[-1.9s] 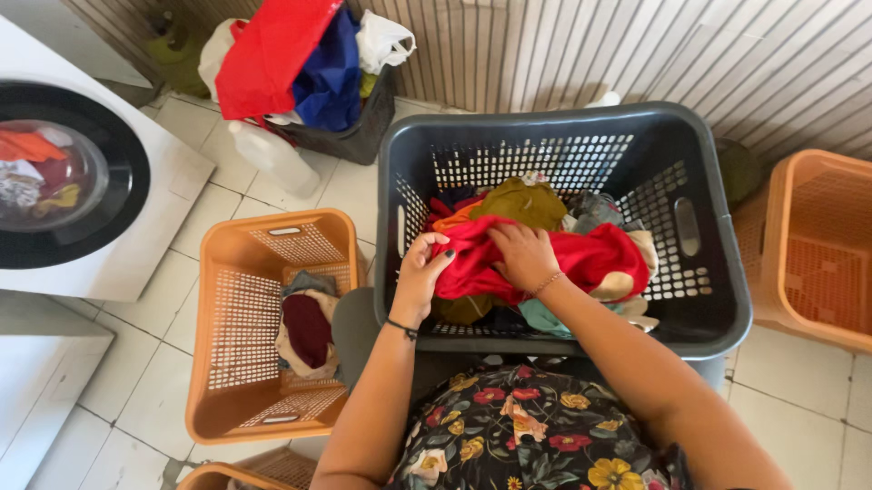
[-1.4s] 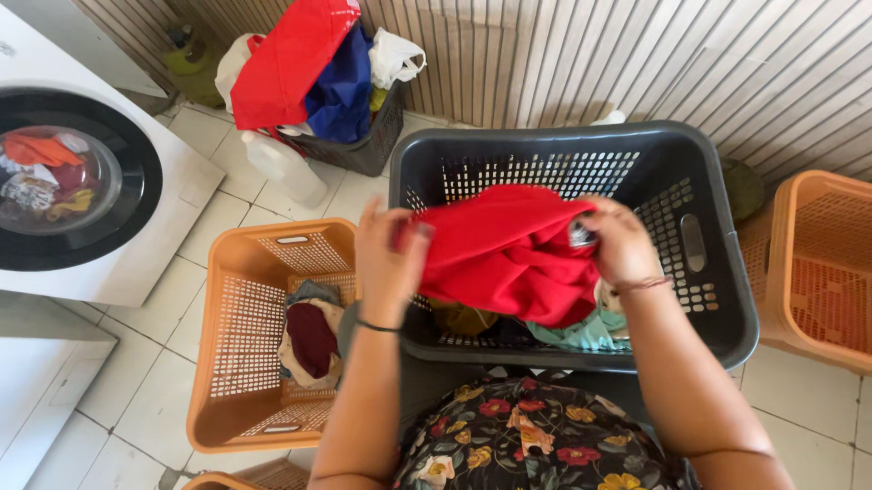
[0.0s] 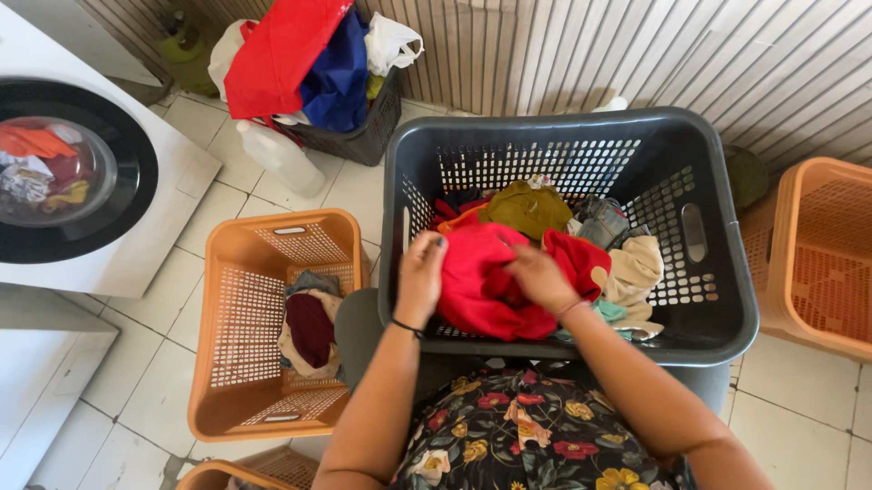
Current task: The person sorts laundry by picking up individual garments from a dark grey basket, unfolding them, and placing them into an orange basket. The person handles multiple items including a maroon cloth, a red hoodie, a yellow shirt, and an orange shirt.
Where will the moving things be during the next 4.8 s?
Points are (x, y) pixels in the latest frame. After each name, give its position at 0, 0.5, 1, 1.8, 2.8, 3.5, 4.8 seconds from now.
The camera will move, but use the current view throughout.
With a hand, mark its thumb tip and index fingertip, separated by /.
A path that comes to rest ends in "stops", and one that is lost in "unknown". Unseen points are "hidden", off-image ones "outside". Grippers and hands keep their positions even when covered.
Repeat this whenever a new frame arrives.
red hoodie: (501, 282) (510, 265) (493, 268) (495, 267) (506, 270) (498, 266) (493, 255)
left hand: (442, 239)/(446, 245) (506, 267)/(498, 254) (473, 252)/(467, 239) (480, 264)/(458, 248) (493, 289)/(493, 249) (501, 271)/(491, 266) (497, 259)/(501, 254)
right hand: (513, 265)/(507, 265) (544, 243)/(538, 241) (524, 276)/(517, 270) (533, 264)/(533, 250) (552, 258)/(532, 252) (526, 276)/(527, 268) (508, 283)/(507, 269)

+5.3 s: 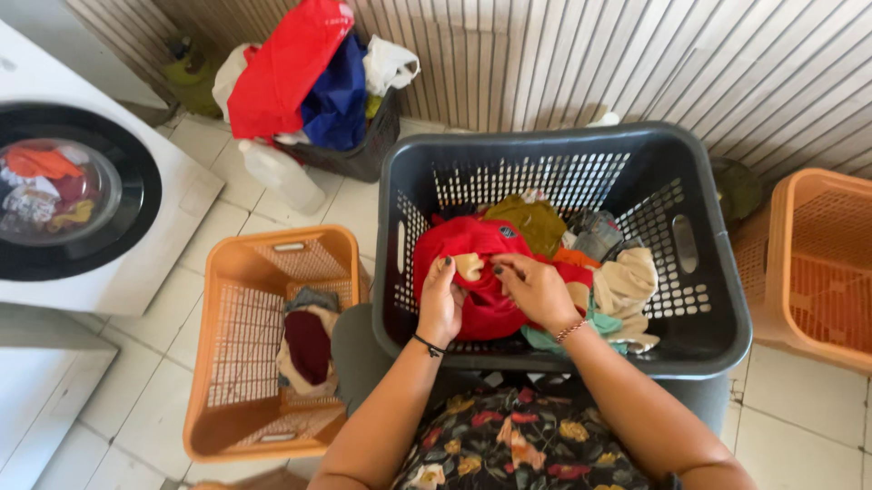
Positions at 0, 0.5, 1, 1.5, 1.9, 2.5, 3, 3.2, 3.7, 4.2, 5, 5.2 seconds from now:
left hand: (449, 258)/(458, 255) (469, 246)/(472, 238) (453, 271)/(460, 251) (499, 279)/(482, 257) (450, 251)/(458, 244) (477, 271)/(484, 262) (467, 256)/(465, 259) (482, 278)/(467, 245) (472, 269)/(459, 238) (466, 256)/(469, 259) (483, 274)/(473, 256) (474, 263)/(468, 251)
right hand: (500, 273)/(496, 260) (493, 271)/(498, 263) (545, 250)/(543, 247) (521, 257)/(521, 258) (487, 272)/(492, 269) (523, 268)/(513, 258) (489, 270)/(488, 260) (502, 266)/(500, 260) (541, 243)/(540, 235) (519, 259)/(516, 249) (501, 268)/(501, 258) (525, 253)/(527, 247)

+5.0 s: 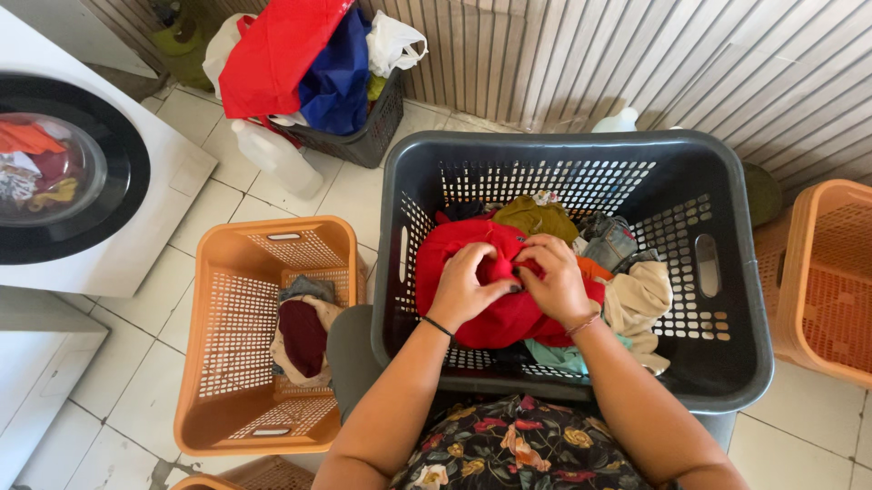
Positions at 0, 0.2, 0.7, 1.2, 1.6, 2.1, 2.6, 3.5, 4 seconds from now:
red hoodie: (493, 289) (499, 284) (497, 285) (492, 286) (490, 285) (490, 285) (496, 285) (493, 277) (482, 270)
left hand: (502, 277)/(492, 257) (492, 264)/(485, 250) (479, 263)/(477, 250) (462, 268)/(471, 252) (466, 255)/(468, 252) (471, 259)/(472, 264) (478, 256)/(476, 262) (502, 280)/(493, 243) (448, 243)/(442, 223)
right hand: (521, 270)/(522, 260) (548, 255)/(552, 249) (555, 248)/(556, 243) (533, 267)/(534, 260) (526, 269)/(524, 253) (536, 256)/(535, 253) (559, 246)/(561, 226) (533, 259)/(532, 250) (508, 292)/(510, 270)

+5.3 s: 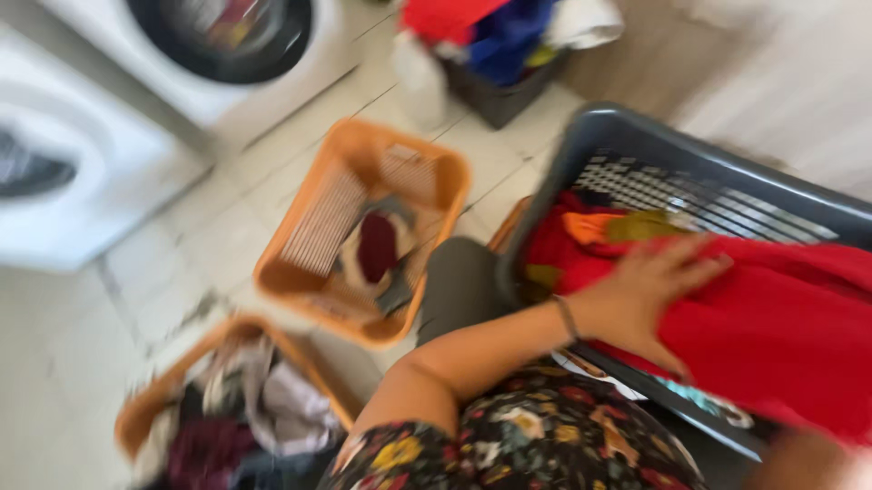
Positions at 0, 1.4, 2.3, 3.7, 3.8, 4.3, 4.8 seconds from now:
red hoodie: (743, 320) (374, 262) stops
mustard yellow shirt: (643, 227) (643, 227) (629, 254) (609, 295) (605, 290) (602, 293) (591, 286)
left hand: (683, 377)/(727, 260) (517, 237)/(514, 187) (577, 278)/(592, 223) (605, 259)/(608, 250) (594, 249)/(598, 247) (618, 280)/(620, 257) (585, 230)/(592, 233)
right hand: (678, 272)/(689, 217) (655, 239)/(648, 225) (676, 245)/(679, 243) (637, 283)/(655, 252) (632, 290)/(655, 250) (653, 270)/(639, 271) (627, 283)/(631, 270)

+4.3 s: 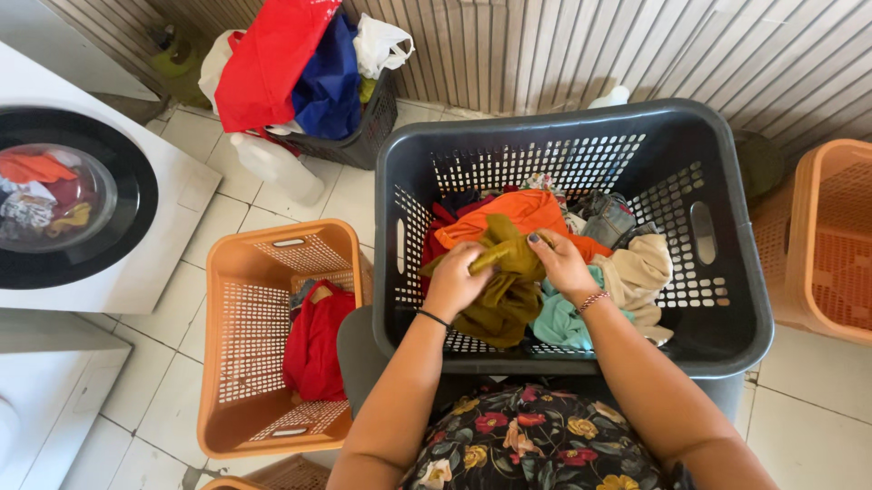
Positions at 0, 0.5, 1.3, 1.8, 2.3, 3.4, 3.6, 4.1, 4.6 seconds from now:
left hand: (495, 272)/(489, 249) (451, 237)/(465, 233) (495, 271)/(495, 249) (486, 265)/(480, 253) (480, 255)/(474, 249) (466, 242)/(467, 239) (486, 253)/(471, 231) (471, 246)/(472, 240) (471, 245)/(472, 234)
right hand: (532, 239)/(525, 245) (519, 261)/(519, 246) (539, 237)/(523, 229) (561, 227)/(545, 213) (524, 255)/(527, 235) (523, 263)/(518, 260) (541, 252)/(535, 252) (546, 238)/(546, 229) (512, 271)/(515, 265)

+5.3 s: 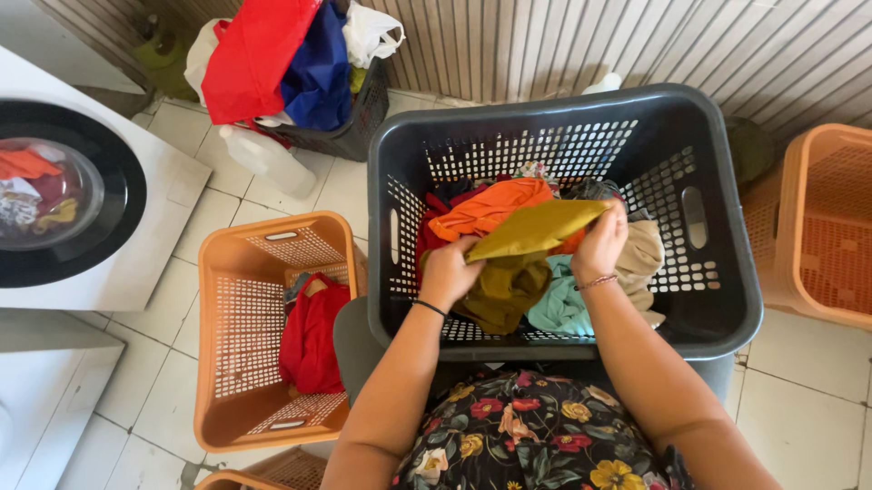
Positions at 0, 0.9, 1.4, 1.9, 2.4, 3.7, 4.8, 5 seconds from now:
mustard yellow shirt: (515, 259) (499, 256) (507, 217) (489, 232) (498, 245) (483, 257) stops
left hand: (487, 259)/(481, 240) (475, 240)/(464, 230) (491, 255)/(483, 247) (419, 235)/(422, 232) (460, 238)/(465, 235) (459, 236)/(462, 228) (428, 230)/(437, 228) (443, 231)/(452, 233)
right hand: (610, 206)/(594, 209) (538, 228)/(533, 227) (544, 224)/(530, 214) (567, 219)/(570, 213) (511, 249)/(505, 234) (499, 272)/(495, 264) (500, 282)/(498, 278) (506, 263)/(506, 250)

